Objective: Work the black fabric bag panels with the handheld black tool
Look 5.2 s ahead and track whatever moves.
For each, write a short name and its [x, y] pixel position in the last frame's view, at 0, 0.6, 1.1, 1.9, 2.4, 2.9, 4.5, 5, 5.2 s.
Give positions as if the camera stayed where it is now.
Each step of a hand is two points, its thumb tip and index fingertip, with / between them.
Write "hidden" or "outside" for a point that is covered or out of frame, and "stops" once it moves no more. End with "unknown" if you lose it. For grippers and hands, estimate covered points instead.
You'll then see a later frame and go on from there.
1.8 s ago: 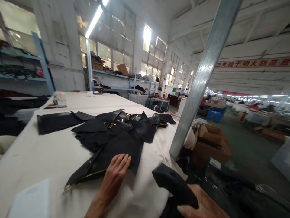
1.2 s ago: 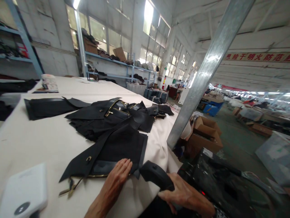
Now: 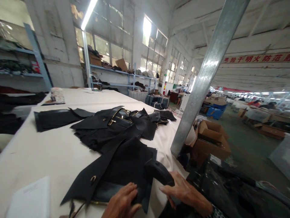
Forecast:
black handheld tool: [159, 173] [164, 178] [171, 175] [139, 189] [123, 185] [130, 169] [148, 178] [155, 175] [158, 173]
black bag panel with gold zipper: [116, 174] [121, 171] [129, 164] [136, 168] [136, 166] [139, 178] [137, 178] [141, 175] [142, 175]
left hand: [135, 196]/[136, 187] [111, 145]/[110, 154] [118, 139]/[117, 147] [102, 172]/[106, 171] [106, 170]/[109, 176] [111, 172]/[112, 182] [105, 170]/[109, 180] [118, 167]/[113, 177] [120, 167]/[113, 177]
right hand: [162, 188]/[165, 190] [168, 194]/[168, 192] [173, 192]/[173, 192] [144, 214]/[142, 207] [126, 210]/[128, 209] [130, 188]/[133, 190] [152, 204]/[150, 197] unknown

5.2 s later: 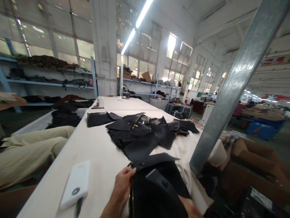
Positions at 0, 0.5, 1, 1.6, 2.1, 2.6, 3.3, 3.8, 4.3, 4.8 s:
black handheld tool: [172, 183] [183, 180] [164, 189] [166, 196] [204, 185] [199, 189] [193, 192] [186, 177] [194, 173] [203, 170]
black bag panel with gold zipper: [156, 182] [155, 192] [150, 207] [150, 214] [148, 145] [149, 174] [149, 166] [147, 167] [145, 165] [146, 164]
left hand: [138, 168]/[131, 175] [138, 176]/[130, 183] [139, 186]/[131, 191] [136, 181]/[128, 186] [136, 134]/[130, 140] [149, 198]/[145, 203] [158, 169]/[159, 168] [157, 165]/[157, 164] [157, 167]/[158, 166] [159, 171]/[160, 167]

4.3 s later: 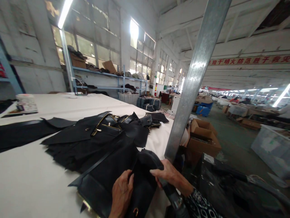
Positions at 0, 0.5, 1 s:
black handheld tool: [169, 169] [177, 163] [187, 172]
black bag panel with gold zipper: [116, 179] [117, 177] [117, 153]
left hand: [131, 175]/[133, 172] [134, 178]/[135, 172] [111, 150]/[116, 141]

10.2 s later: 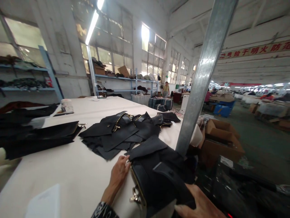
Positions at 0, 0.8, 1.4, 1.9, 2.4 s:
black handheld tool: [174, 185] [143, 160] [143, 165] [167, 170] outside
black bag panel with gold zipper: [156, 170] [157, 169] [160, 165] [149, 175] [154, 173]
left hand: [130, 161]/[130, 157] [132, 153]/[129, 164] [132, 155]/[128, 166] [130, 156]/[130, 162] [134, 191]/[133, 208]
right hand: [175, 204]/[172, 191] [143, 172]/[146, 175] [144, 179]/[148, 181] [169, 187]/[174, 192] outside

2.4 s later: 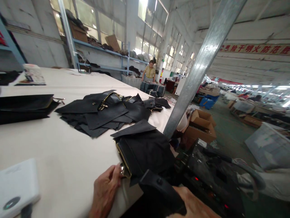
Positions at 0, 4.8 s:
black handheld tool: [162, 193] [139, 157]
black bag panel with gold zipper: [143, 148] [129, 146]
left hand: [122, 163]/[121, 176] [108, 145]/[110, 153]
right hand: outside/[165, 200] [141, 178]/[142, 160]

